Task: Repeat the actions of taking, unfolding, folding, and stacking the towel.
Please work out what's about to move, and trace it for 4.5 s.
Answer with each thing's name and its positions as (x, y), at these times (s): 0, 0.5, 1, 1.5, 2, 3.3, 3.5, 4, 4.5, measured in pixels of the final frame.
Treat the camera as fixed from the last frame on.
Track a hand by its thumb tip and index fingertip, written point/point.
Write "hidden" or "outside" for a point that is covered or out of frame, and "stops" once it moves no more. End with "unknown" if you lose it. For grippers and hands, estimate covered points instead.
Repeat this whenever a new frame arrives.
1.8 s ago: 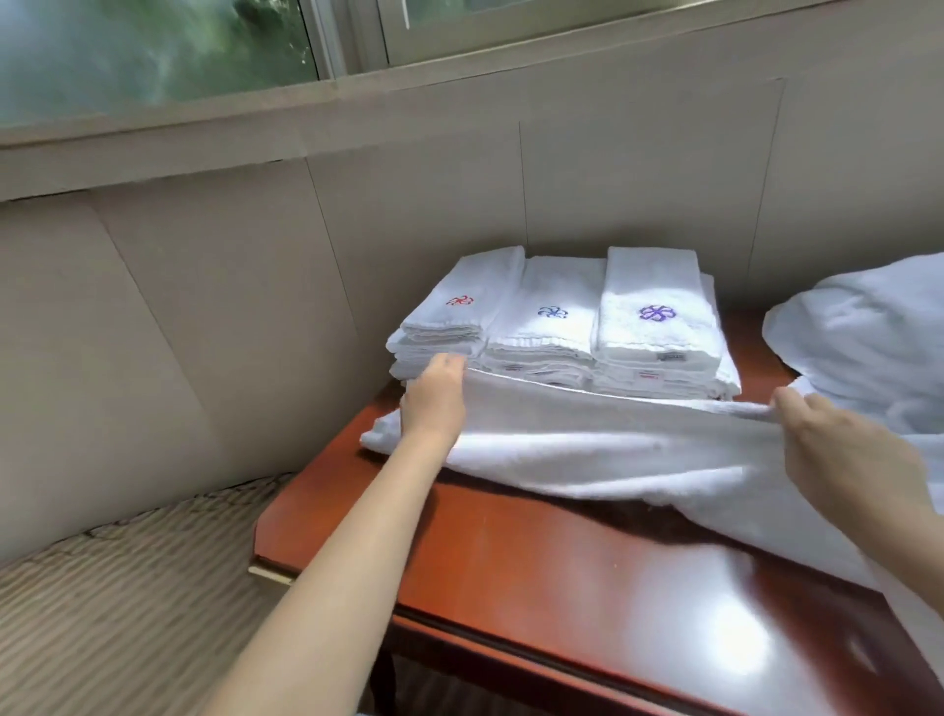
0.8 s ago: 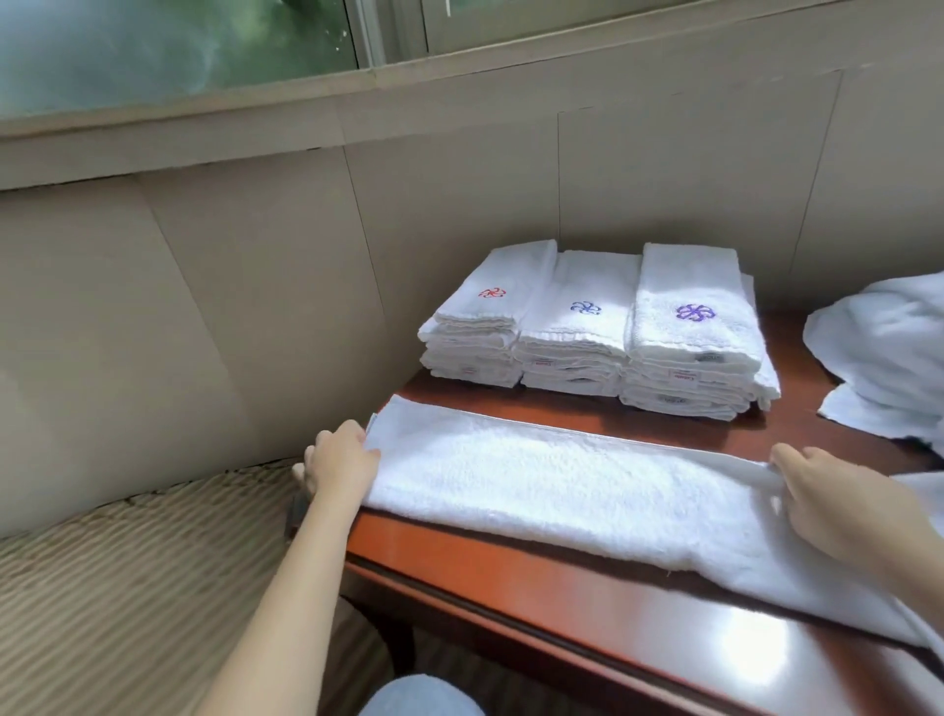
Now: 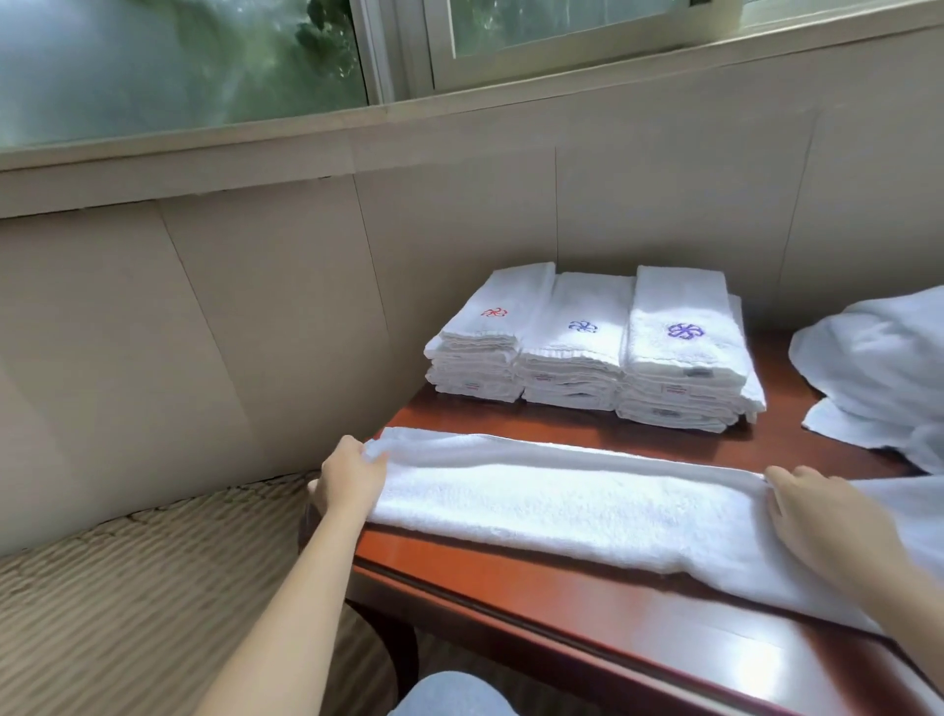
white towel with red flower: (708, 524) (738, 531) (652, 523) (687, 526) (676, 524) (692, 534) stops
left hand: (373, 449)/(363, 462) (484, 453)/(461, 432) (736, 506)/(723, 481) (768, 495)/(737, 447) (743, 478)/(732, 464) (745, 487)/(743, 477) stops
right hand: (773, 486)/(777, 500) (788, 491)/(774, 490) (941, 598)/(902, 537) outside outside outside outside outside outside

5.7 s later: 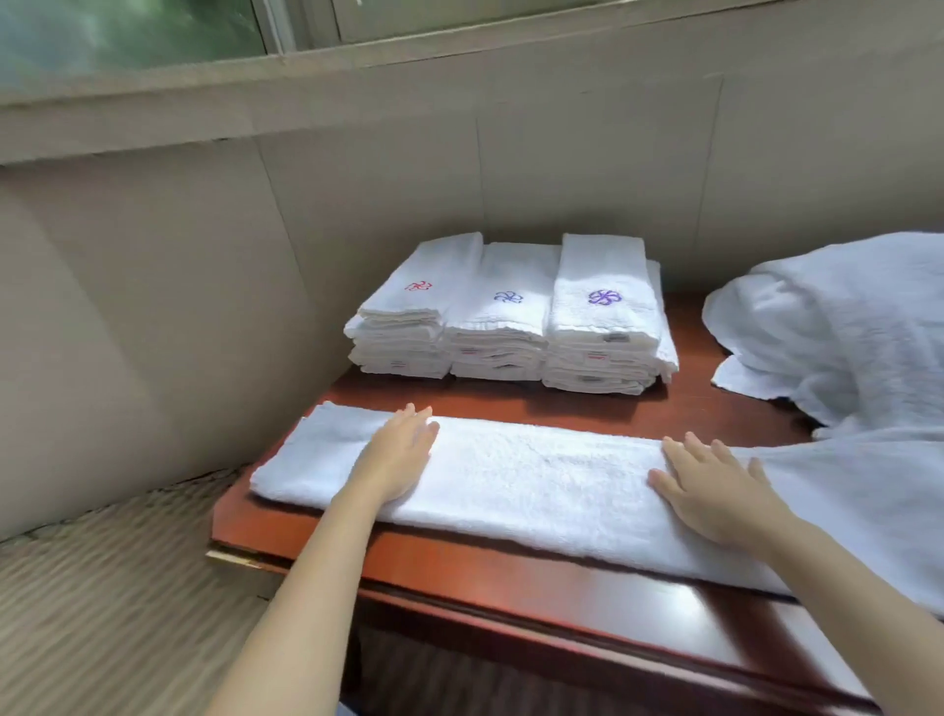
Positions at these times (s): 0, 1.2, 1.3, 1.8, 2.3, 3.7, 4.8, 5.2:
white towel with red flower: (642, 502) (606, 507) (611, 504) (652, 497) (701, 494) (640, 483) (571, 482) (512, 375)
left hand: (432, 425)/(428, 407) (544, 447)/(556, 404) (534, 434)/(546, 406) (533, 462)/(522, 419) (579, 450)/(544, 415) (528, 443)/(498, 455) (544, 368)/(529, 314) (473, 272)/(468, 228)
right hand: (649, 468)/(660, 436) (587, 400)/(549, 429) (575, 440)/(562, 448) (723, 443)/(705, 438) (873, 417)/(859, 425) (754, 454)/(758, 427) (617, 353)/(605, 370) (577, 270)/(603, 250)

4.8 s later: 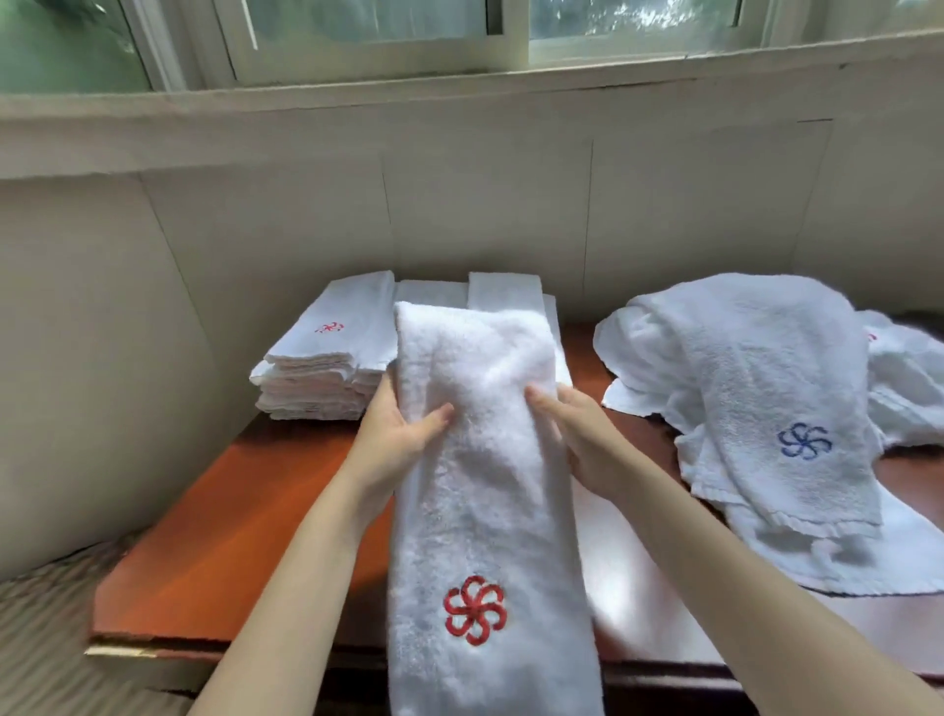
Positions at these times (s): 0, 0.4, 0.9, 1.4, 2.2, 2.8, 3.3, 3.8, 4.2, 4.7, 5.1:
white towel with red flower: (484, 509) (423, 414) (402, 289) (421, 323) (414, 312) stops
white towel with blue flower: (770, 369) (770, 369) (770, 369) (770, 369) (770, 369) (770, 369) (781, 345) (816, 345) (838, 318) (803, 306) (612, 433)
left hand: (452, 406)/(436, 357) (382, 319)/(374, 279) (383, 209)/(375, 197) (396, 284)/(385, 270) (398, 333)/(377, 320) (464, 395)/(442, 356) (728, 485)/(719, 464) (797, 475)/(799, 488) (760, 395)/(770, 410) (639, 397)/(647, 380) (326, 398)/(344, 421)
right hand: (516, 387)/(509, 402) (478, 314)/(497, 297) (463, 229)/(444, 213) (462, 280)/(450, 268) (420, 321)/(429, 324) (565, 373)/(569, 362) (792, 463)/(780, 444) (852, 460)/(895, 485) (759, 439)/(821, 381) (772, 359)/(793, 388) (492, 459)/(490, 529)

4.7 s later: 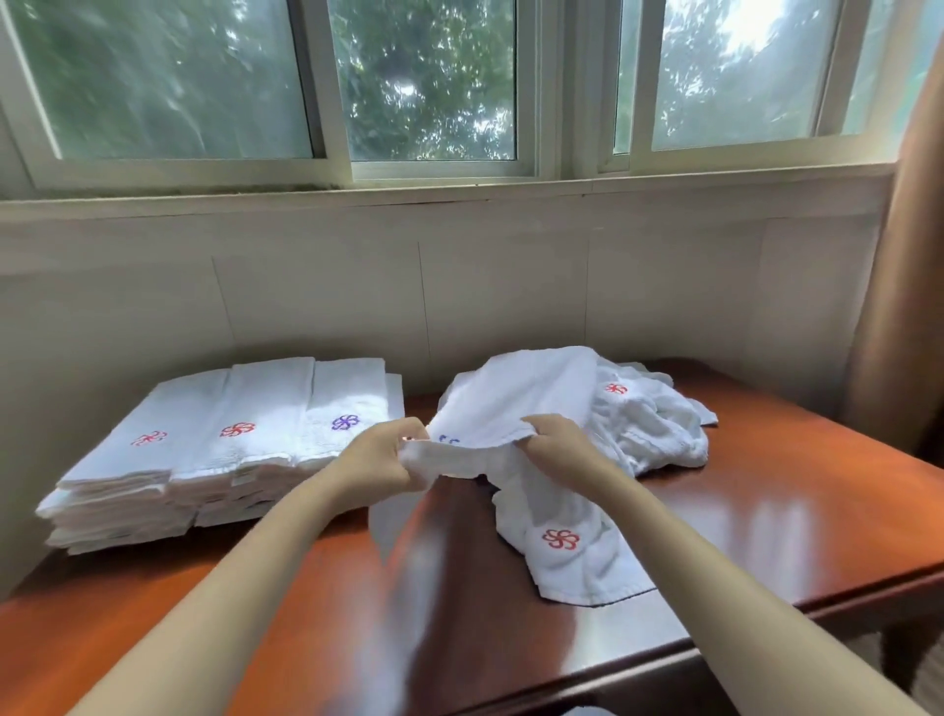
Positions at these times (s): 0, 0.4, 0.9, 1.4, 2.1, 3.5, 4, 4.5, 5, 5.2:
white towel with blue flower: (516, 396) (427, 500) (426, 536) (335, 588) (349, 656) (381, 600) (341, 503) (341, 454) (376, 555) (346, 597)
left hand: (421, 479)/(425, 464) (120, 532)/(139, 552) (318, 675)/(303, 643) (146, 637)/(135, 640) (271, 622)/(238, 670) (204, 607)/(222, 560) (15, 440)/(33, 417) outside (158, 493)/(150, 472) (196, 551)/(175, 522)
right hand: (517, 432)/(528, 453) (269, 567)/(274, 633) (414, 581)/(433, 573) (348, 597)/(358, 626) (405, 595)/(423, 629) (459, 502)/(453, 503) (484, 361)/(492, 364) (492, 236)/(521, 257) (465, 405)/(459, 410) (453, 488)/(450, 484)

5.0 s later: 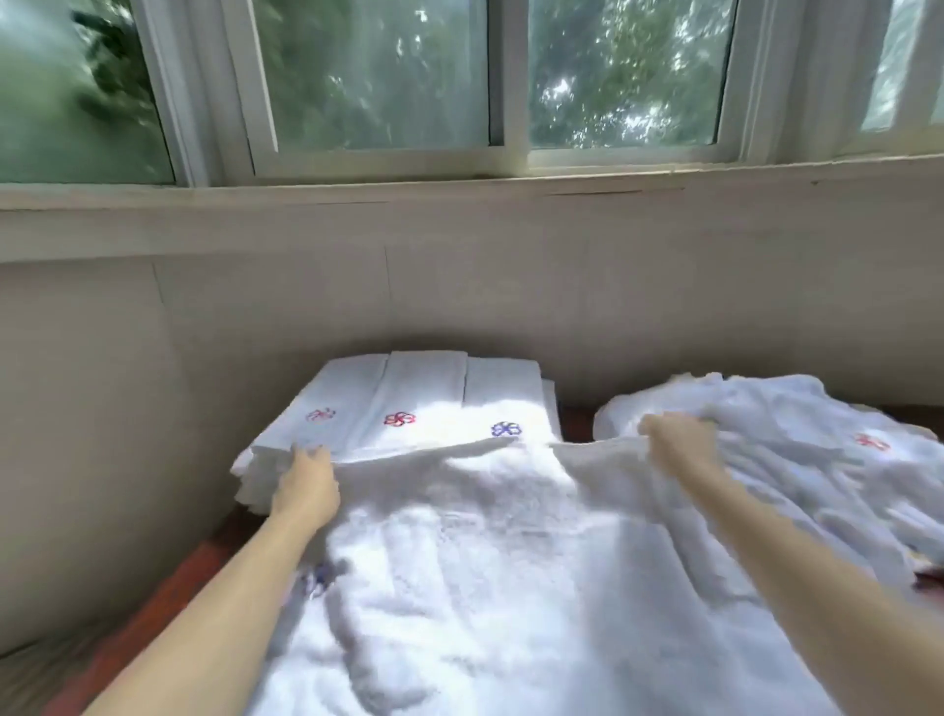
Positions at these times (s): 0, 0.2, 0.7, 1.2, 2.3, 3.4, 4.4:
white towel with blue flower: (516, 583) (478, 619) (487, 662) (489, 701) (499, 706) outside outside
left hand: (329, 476)/(323, 453) (355, 542)/(338, 507) (336, 611)/(324, 590) (322, 622)/(322, 594) (321, 546)/(324, 562) (277, 620)/(260, 557) (231, 646)/(180, 635)
right hand: (661, 437)/(650, 441) (630, 535)/(624, 527) (652, 586)/(659, 587) (666, 613)/(662, 601) (700, 565)/(689, 551) (629, 661)/(589, 619) (641, 691)/(630, 663)

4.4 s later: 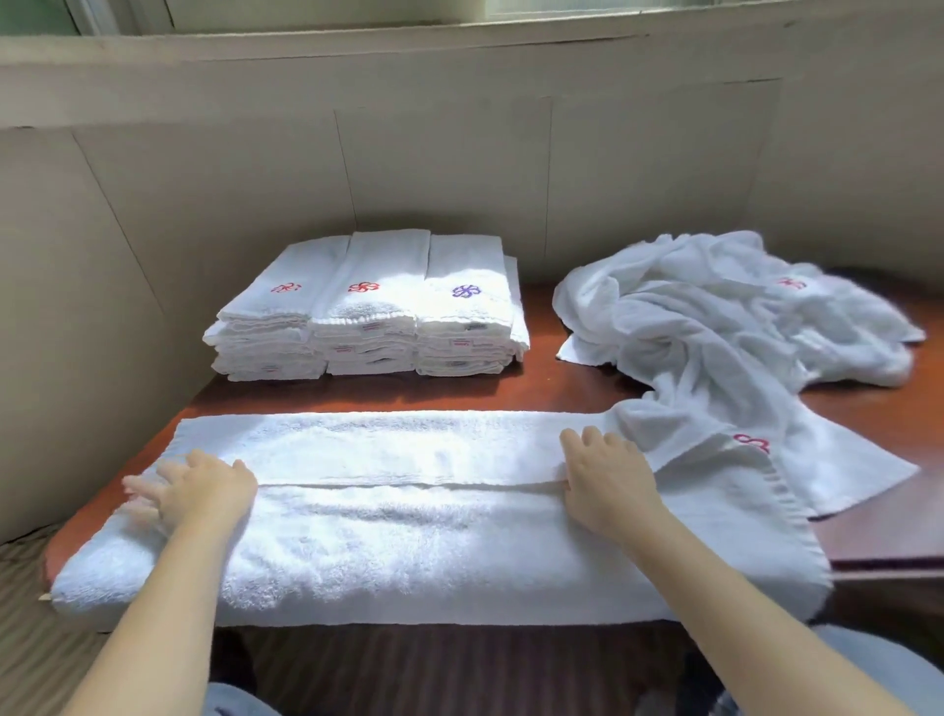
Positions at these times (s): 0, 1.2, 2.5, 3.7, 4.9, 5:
white towel with blue flower: (443, 517) (452, 502) (440, 518) (479, 513) (454, 494) (446, 477)
left hand: (233, 466)/(185, 462) (538, 427)/(525, 404) (502, 483)/(517, 467) (422, 458)/(402, 426) (331, 581)/(347, 542) (287, 533)/(308, 509)
right hand: (577, 468)/(570, 452) (761, 412)/(725, 408) (710, 429)/(696, 399) (473, 451)/(474, 423) (457, 623)/(421, 556) (460, 569)/(423, 526)

